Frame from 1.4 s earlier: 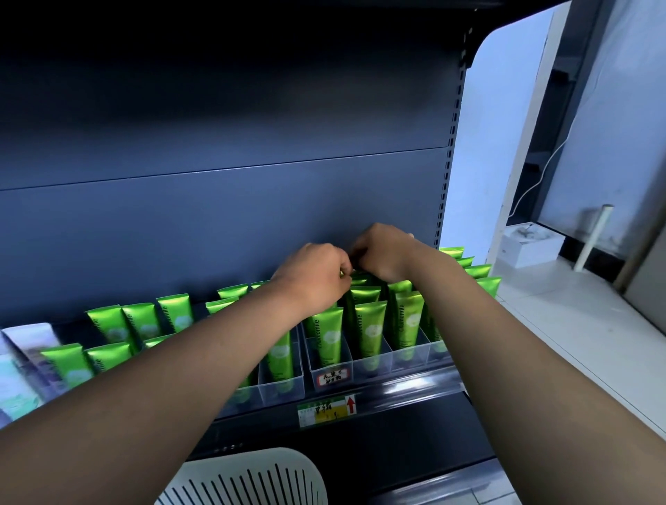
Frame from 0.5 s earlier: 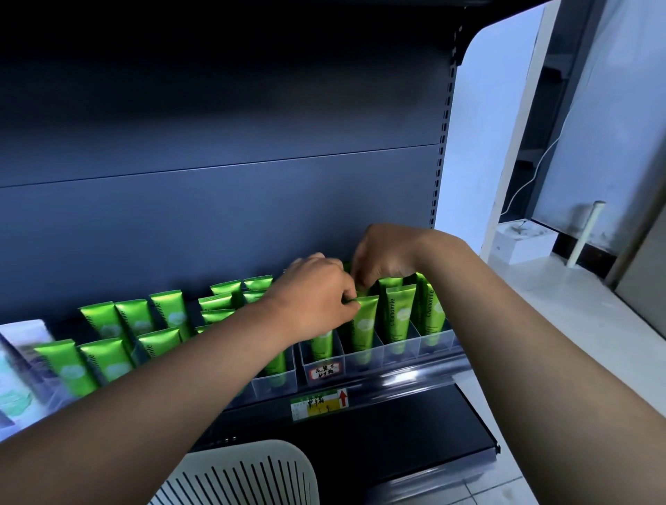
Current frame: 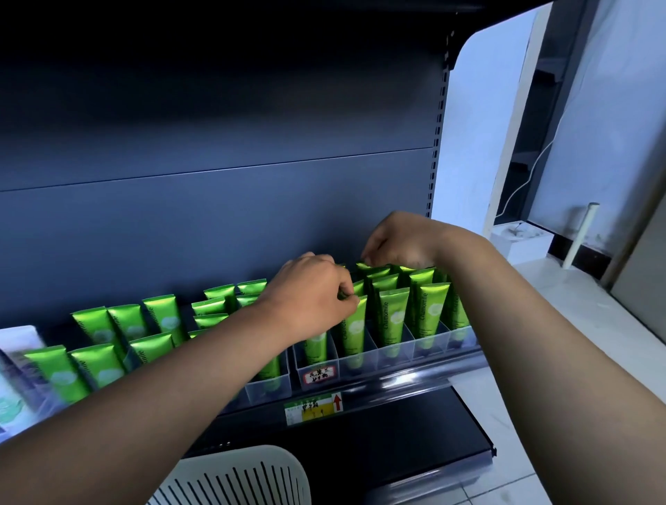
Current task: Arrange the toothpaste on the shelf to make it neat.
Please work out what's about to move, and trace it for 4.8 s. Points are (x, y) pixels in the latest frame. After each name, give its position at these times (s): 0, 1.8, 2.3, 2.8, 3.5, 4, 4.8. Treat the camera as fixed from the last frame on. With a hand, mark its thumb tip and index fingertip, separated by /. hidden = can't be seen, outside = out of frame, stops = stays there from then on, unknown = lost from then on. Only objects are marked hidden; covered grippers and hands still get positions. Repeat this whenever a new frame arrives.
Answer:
left hand: (358, 294)/(354, 293) (365, 266)/(360, 273) (365, 264)/(364, 271) (412, 292)/(398, 292) (383, 287)/(382, 299) (370, 266)/(368, 274) (358, 262)/(364, 263)

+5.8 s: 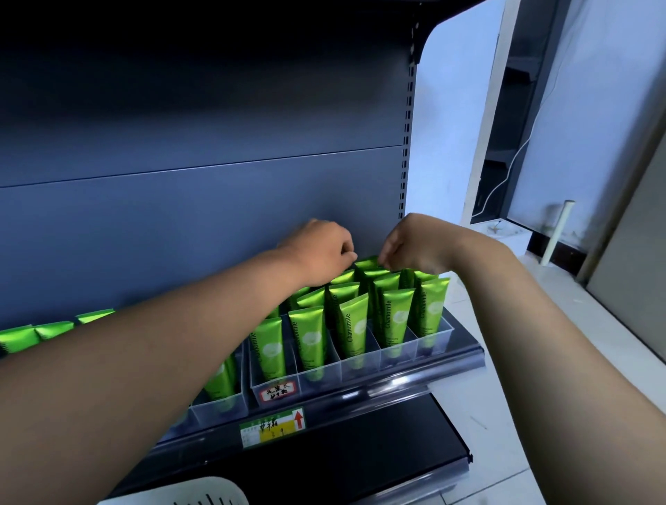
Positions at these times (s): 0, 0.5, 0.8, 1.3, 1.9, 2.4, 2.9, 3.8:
green toothpaste tube: hidden hidden hidden hidden (402, 257) (402, 257) (402, 257) (417, 257)
left hand: (354, 254)/(348, 258) (350, 256)/(361, 256) (351, 256)/(360, 260) (374, 271)/(374, 277) (381, 271)/(376, 280) (375, 272)/(376, 279) (366, 272)/(364, 285) (412, 260)/(402, 261)
right hand: (390, 265)/(383, 264) (386, 264)/(371, 271) (389, 264)/(373, 271) (400, 256)/(374, 271) (410, 296)/(401, 287) (406, 295)/(394, 289) (428, 265)/(424, 259) (430, 260)/(423, 254)

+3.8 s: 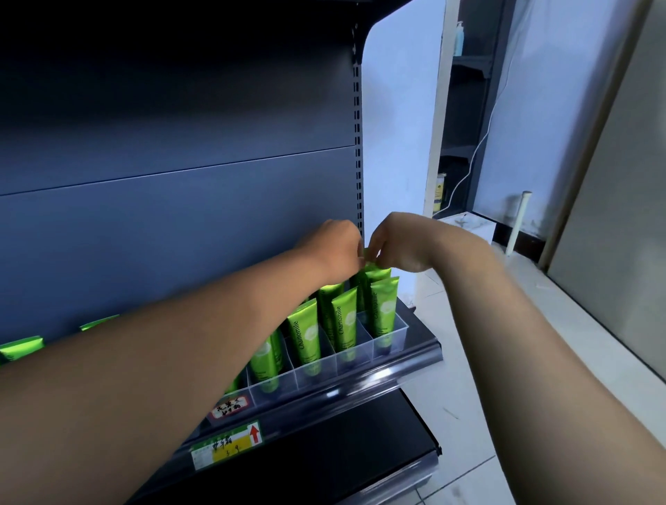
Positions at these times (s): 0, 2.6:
left hand: (363, 261)/(355, 262) (350, 250)/(331, 258)
right hand: (379, 260)/(374, 254) (377, 243)/(374, 245)

